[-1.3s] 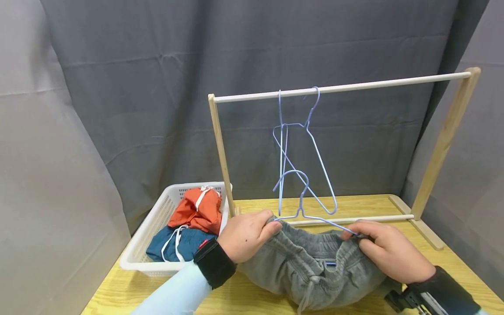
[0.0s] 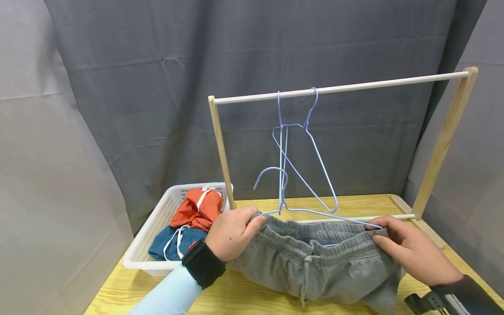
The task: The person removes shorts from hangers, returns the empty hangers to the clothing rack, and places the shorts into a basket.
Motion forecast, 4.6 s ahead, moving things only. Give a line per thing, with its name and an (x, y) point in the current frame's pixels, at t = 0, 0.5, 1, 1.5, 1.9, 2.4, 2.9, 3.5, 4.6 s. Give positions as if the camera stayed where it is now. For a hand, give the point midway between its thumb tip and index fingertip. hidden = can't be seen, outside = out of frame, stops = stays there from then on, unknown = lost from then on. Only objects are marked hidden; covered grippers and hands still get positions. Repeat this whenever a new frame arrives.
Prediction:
light blue wire hanger: (287, 228) (286, 228) (287, 232) (286, 235) (292, 231) (307, 228) (322, 227) (336, 229) (380, 225)
left hand: (265, 220) (264, 221) (267, 224) (264, 228) (260, 230) (258, 232) stops
right hand: (372, 229) (371, 232) (370, 235) (376, 234) (388, 231) (404, 230) (422, 232) (440, 235) (483, 233)

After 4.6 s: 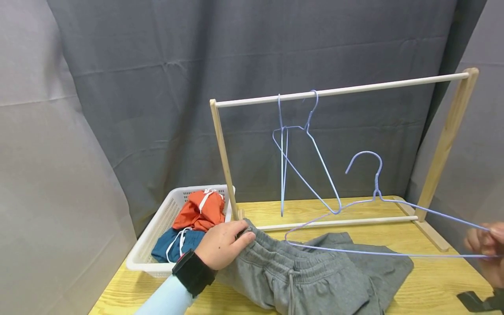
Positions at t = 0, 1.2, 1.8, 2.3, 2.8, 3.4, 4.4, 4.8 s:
light blue wire hanger: (381, 226) (380, 140) (355, 139) (347, 151) stops
left hand: (259, 235) (252, 229) (248, 230) (243, 231) (228, 232) (185, 233) (169, 240) (169, 240)
right hand: (484, 234) (453, 186) (405, 173) (379, 191) (373, 209) (362, 220) (296, 237) (279, 245)

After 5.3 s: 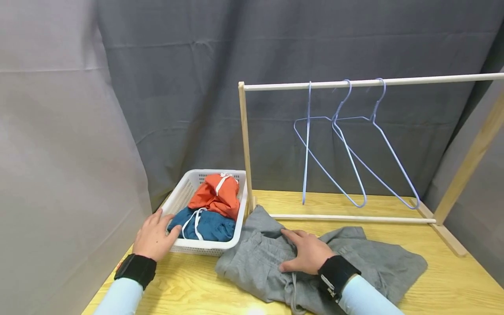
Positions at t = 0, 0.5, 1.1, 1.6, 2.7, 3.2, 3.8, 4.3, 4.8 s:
gray drawstring shorts: (315, 268) (313, 266) (313, 265) (311, 264) (304, 270) (297, 261) (279, 242) (259, 223) (239, 207)
right hand: (287, 245) (283, 246) (284, 251) (284, 252) (286, 245) (286, 227) (281, 211) (276, 197) (258, 184)

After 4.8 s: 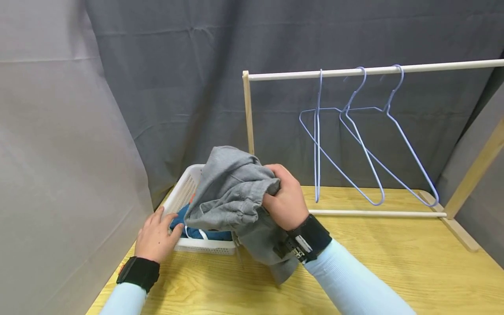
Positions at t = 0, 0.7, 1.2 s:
gray drawstring shorts: (246, 207) (230, 182) (211, 169)
right hand: (265, 181) (253, 155) (235, 138)

